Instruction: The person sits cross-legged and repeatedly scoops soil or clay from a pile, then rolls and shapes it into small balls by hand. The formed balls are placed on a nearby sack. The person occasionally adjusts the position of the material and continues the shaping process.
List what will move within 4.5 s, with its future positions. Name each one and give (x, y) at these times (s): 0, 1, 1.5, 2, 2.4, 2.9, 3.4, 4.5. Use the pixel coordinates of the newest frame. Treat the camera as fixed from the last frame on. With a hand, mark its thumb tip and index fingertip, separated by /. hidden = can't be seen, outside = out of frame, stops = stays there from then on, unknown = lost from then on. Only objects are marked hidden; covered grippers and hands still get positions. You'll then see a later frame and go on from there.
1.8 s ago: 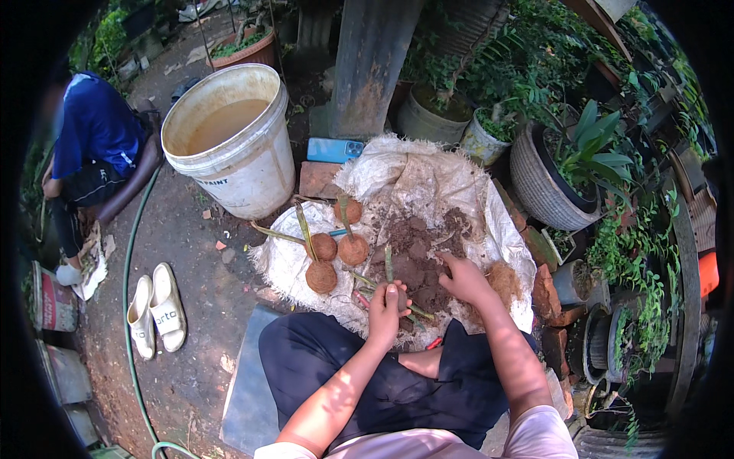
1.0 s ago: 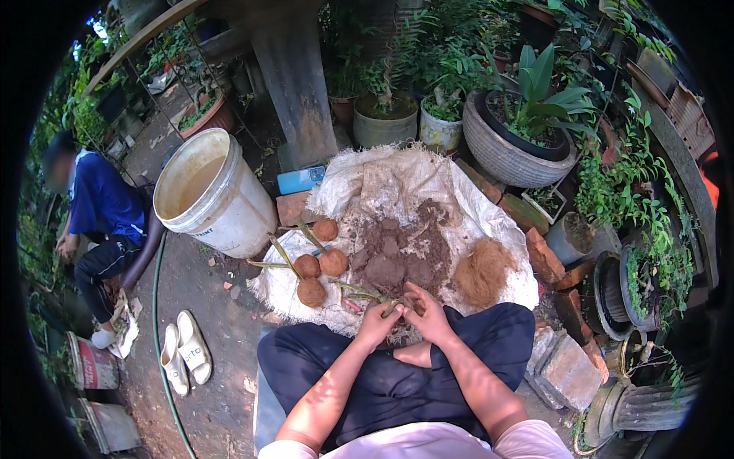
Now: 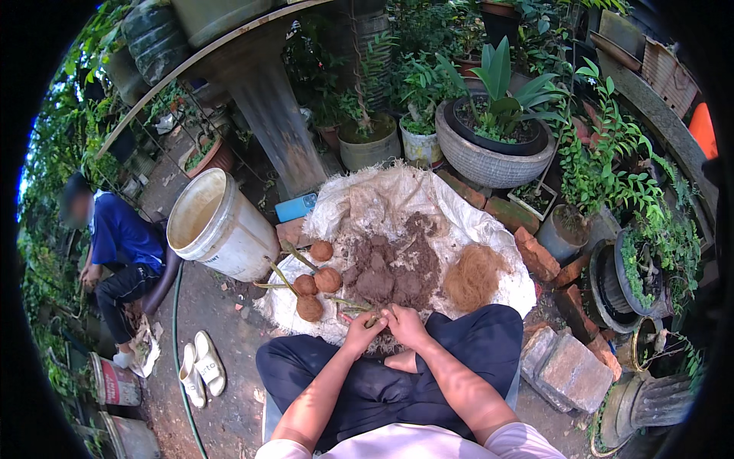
dark soil ball with green stem cutting: (368, 325) (364, 327) (355, 319) (348, 277) (344, 279) (340, 309) (350, 294) (359, 299)
left hand: (385, 320)/(383, 316) (379, 319)/(378, 324) (372, 310)/(368, 319) (361, 279)/(357, 267) (341, 264)/(348, 266) (329, 292)/(345, 300) (353, 293)/(349, 282) (366, 302)/(360, 288)
right hand: (384, 311)/(392, 316) (386, 315)/(394, 328) (425, 273)/(413, 282) (413, 276)/(407, 286) (408, 280)/(404, 280) (406, 287)/(400, 291) (407, 291)/(403, 302) (401, 296)/(396, 297)

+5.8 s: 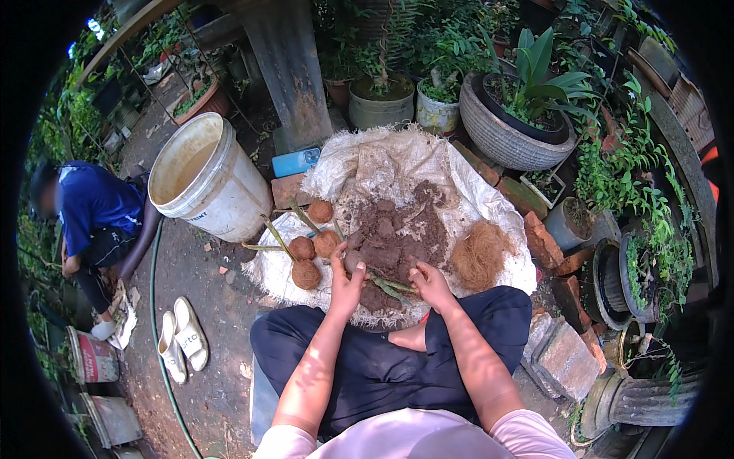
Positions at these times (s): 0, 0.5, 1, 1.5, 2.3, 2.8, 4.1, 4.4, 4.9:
dark soil ball with green stem cutting: (353, 260) (358, 267) (353, 272) (348, 278) (340, 278) (344, 280) (368, 289) (373, 294) (377, 293)
left hand: (363, 263)/(345, 245) (351, 258)/(356, 250) (337, 255)/(356, 260) (343, 259)/(349, 263) (339, 263)/(343, 263) (337, 264)/(347, 269) (367, 271)/(377, 274) (372, 277)/(379, 278) (378, 281)/(385, 272)
right hand: (411, 269)/(409, 257) (415, 267)/(415, 254) (411, 271)/(412, 277) (417, 266)/(413, 269) (429, 258)/(421, 266) (427, 261)/(423, 272) (375, 288)/(379, 296) (378, 289)/(385, 294) (384, 290)/(384, 278)

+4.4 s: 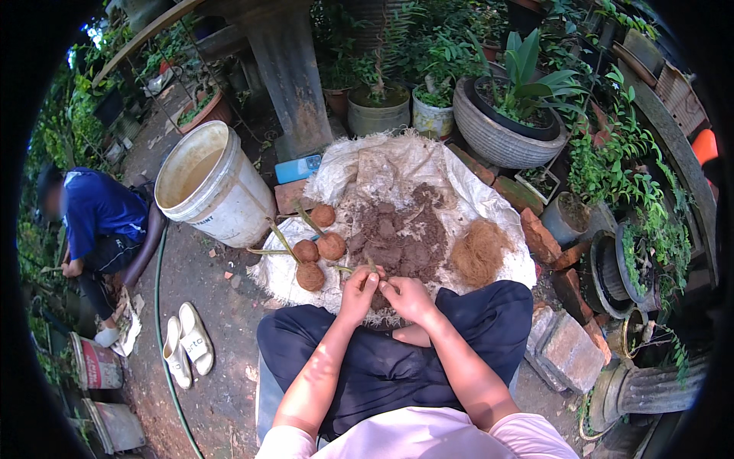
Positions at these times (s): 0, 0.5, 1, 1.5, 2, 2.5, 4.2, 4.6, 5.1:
dark soil ball with green stem cutting: (376, 291) (380, 290) (395, 287) (392, 293) (382, 281) (408, 275) (388, 288) stops
left hand: (375, 274)/(382, 276) (380, 278)/(387, 269) (391, 287)/(396, 270) (391, 288)/(394, 272) (379, 280)/(376, 267) (389, 292)/(392, 272) (389, 287)/(392, 284) (389, 288)/(391, 280) (389, 284)/(387, 271)
right hand: (381, 285)/(388, 292) (386, 287)/(386, 276) (397, 289)/(393, 277) (395, 285)/(390, 278) (395, 282)/(387, 275) (414, 270)/(406, 265) (394, 288)/(389, 276) stops

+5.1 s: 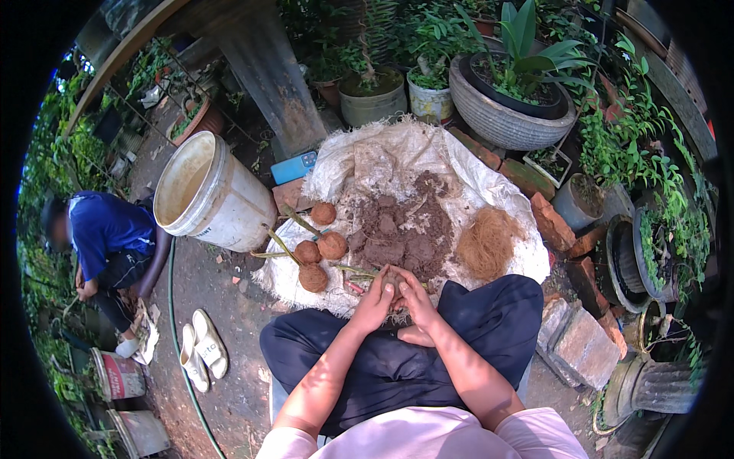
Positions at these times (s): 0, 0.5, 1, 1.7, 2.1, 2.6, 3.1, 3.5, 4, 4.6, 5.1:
dark soil ball with green stem cutting: (393, 285) (398, 285) (395, 286) (397, 289) (397, 292) (399, 296) (403, 299) (405, 299) (401, 299) (384, 294) (378, 301)
left hand: (391, 284)/(390, 269) (393, 288)/(393, 275) (392, 291)/(391, 273) (402, 297)/(393, 274) (404, 301)/(392, 275) (407, 307)/(395, 280) (412, 312)/(399, 287) (413, 313)/(401, 286) (411, 314)/(396, 284) (395, 295)/(390, 281) (376, 290)/(386, 286)
right hand: (398, 285)/(392, 270) (398, 287)/(397, 276) (400, 286)/(392, 274) (405, 285)/(397, 270) (400, 288)/(395, 273) (403, 289)/(395, 275) (410, 283)/(395, 277) (409, 290)/(401, 285) (405, 288)/(399, 282) (402, 290)/(392, 265) (386, 305)/(377, 280)

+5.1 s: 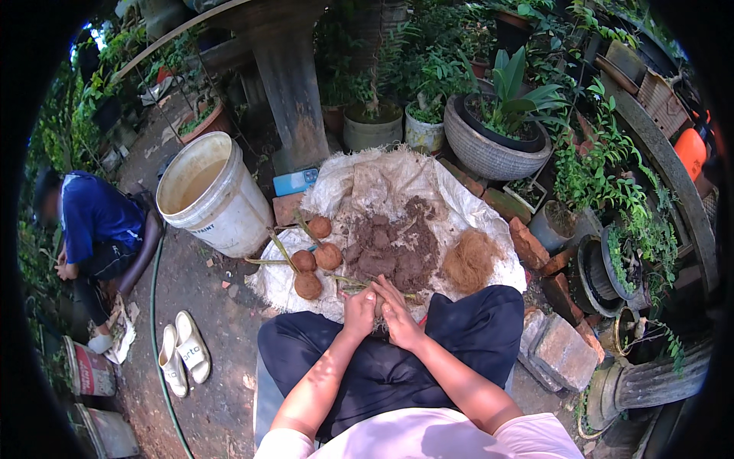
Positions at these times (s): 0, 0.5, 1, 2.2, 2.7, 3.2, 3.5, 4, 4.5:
dark soil ball with green stem cutting: (375, 304) (375, 303) (389, 292) (361, 289) (373, 299) (377, 294) (377, 298) (385, 303) (388, 303)
left hand: (374, 293)/(381, 292) (373, 296)/(378, 292) (371, 284)/(383, 281) (356, 267)/(362, 270) (374, 278)/(377, 266) (397, 280)/(396, 285) (399, 283)/(387, 285) (415, 299)/(400, 298) (410, 296)/(400, 303)
right hand: (385, 305)/(375, 284) (384, 297)/(381, 274) (390, 303)/(393, 276) (401, 268)/(403, 264) (403, 271)/(403, 272) (403, 275)/(405, 278) (406, 280)/(408, 279) (414, 277)/(407, 288) (412, 283)/(410, 297)

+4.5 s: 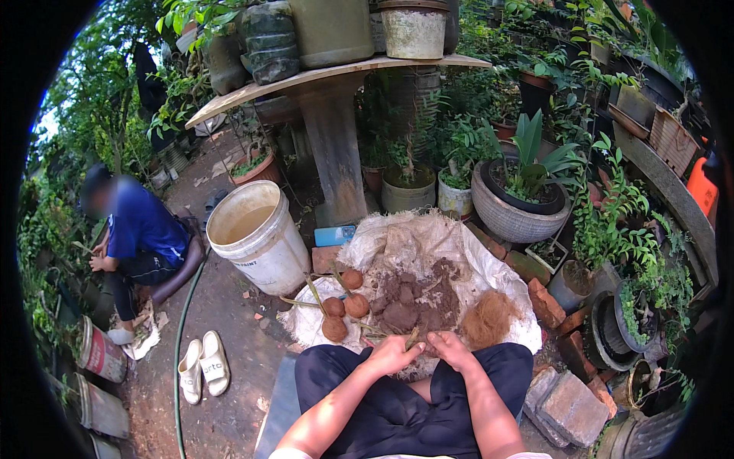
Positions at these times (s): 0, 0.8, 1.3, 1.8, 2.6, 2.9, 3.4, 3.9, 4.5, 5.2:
dark soil ball with green stem cutting: (404, 350) (374, 334) (380, 335) (392, 309) (393, 350) (404, 348) (407, 346) (412, 353) (403, 348) (404, 346)
left hand: (423, 346)/(414, 351) (386, 313)/(391, 326) (396, 320)/(395, 333) (415, 304)/(394, 314) (407, 329)/(411, 333) (420, 334)/(422, 340) (422, 338)/(418, 341) (426, 350)/(423, 341) (420, 338)/(416, 342) (421, 339)/(417, 345)
right hand: (428, 335)/(426, 348) (460, 319)/(456, 330) (437, 324)/(436, 335) (434, 324)/(435, 338) (435, 329)/(435, 340) (440, 328)/(436, 341) (430, 337)/(430, 326) (427, 339)/(426, 333) (433, 333)/(431, 336) (432, 335)/(428, 333)

